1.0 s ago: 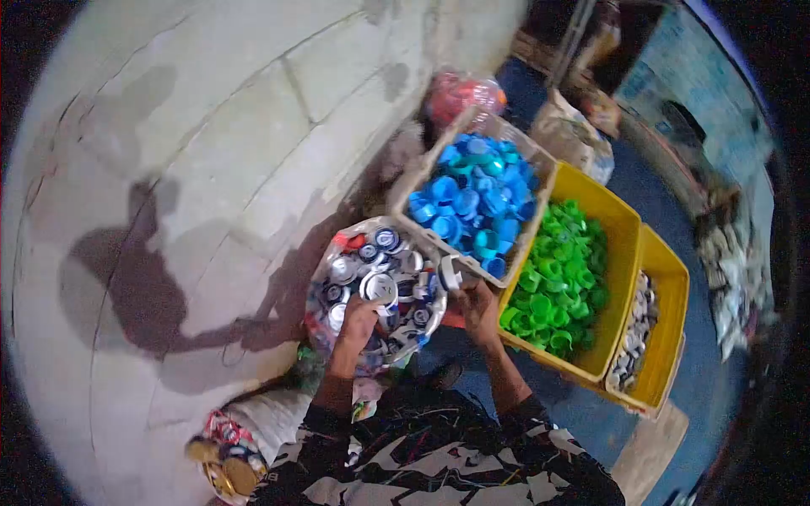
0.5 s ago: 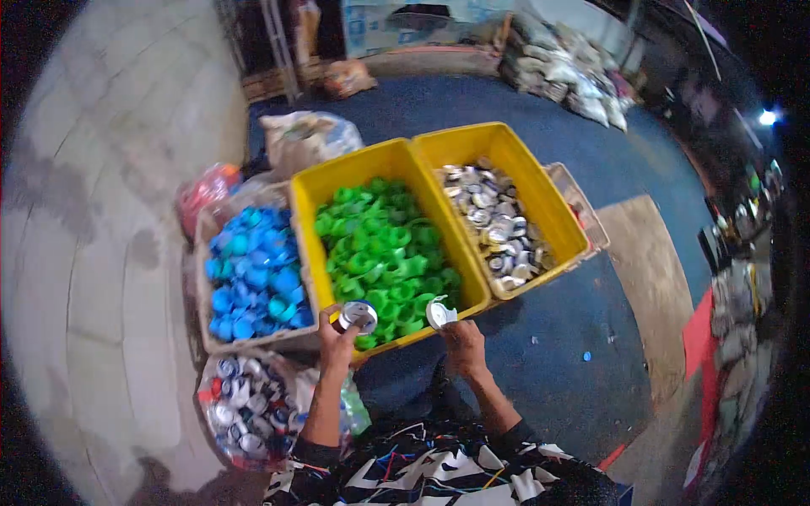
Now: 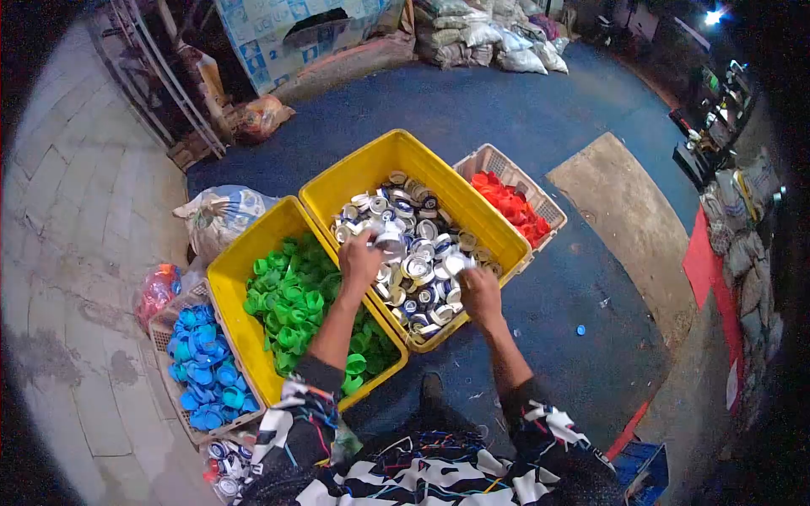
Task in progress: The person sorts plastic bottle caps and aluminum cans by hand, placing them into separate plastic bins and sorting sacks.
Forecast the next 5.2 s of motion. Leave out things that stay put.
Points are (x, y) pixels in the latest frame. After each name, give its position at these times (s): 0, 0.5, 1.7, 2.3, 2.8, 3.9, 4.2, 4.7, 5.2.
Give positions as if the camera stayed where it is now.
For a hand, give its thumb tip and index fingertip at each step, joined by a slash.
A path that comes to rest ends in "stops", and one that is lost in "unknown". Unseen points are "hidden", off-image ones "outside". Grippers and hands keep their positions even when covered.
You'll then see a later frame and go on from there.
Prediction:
plastic sack of white and navy lids: (232, 467) (232, 467) (232, 467) (245, 480) (262, 482) (269, 479) (260, 478) (266, 474) (258, 478)
left hand: (378, 246)/(376, 232) (364, 266)/(361, 274) outside outside outside/(252, 505) (210, 467)/(219, 470) (207, 466)/(212, 465) (206, 469)/(206, 473) (240, 500)/(240, 502)
right hand: (461, 280)/(463, 277) (460, 282)/(460, 271) (265, 475)/(264, 469) (248, 449)/(255, 444) (251, 451)/(252, 455) (248, 438)/(250, 436) (235, 442)/(237, 436) (252, 431)/(248, 421) (266, 458)/(272, 452)

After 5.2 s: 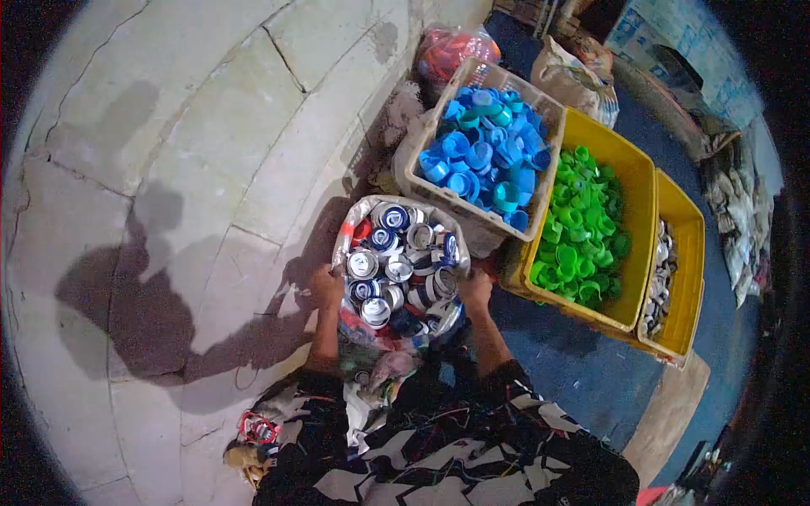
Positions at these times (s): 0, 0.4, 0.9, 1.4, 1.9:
left hand: (340, 266)/(332, 268) (319, 264)/(327, 267) (354, 307)/(343, 308) (345, 310)/(352, 314) (350, 258)/(340, 259)
right hand: (461, 271)/(468, 272) (466, 275)/(462, 276) (450, 310)/(463, 316) (456, 308)/(444, 300) (463, 287)/(468, 292)

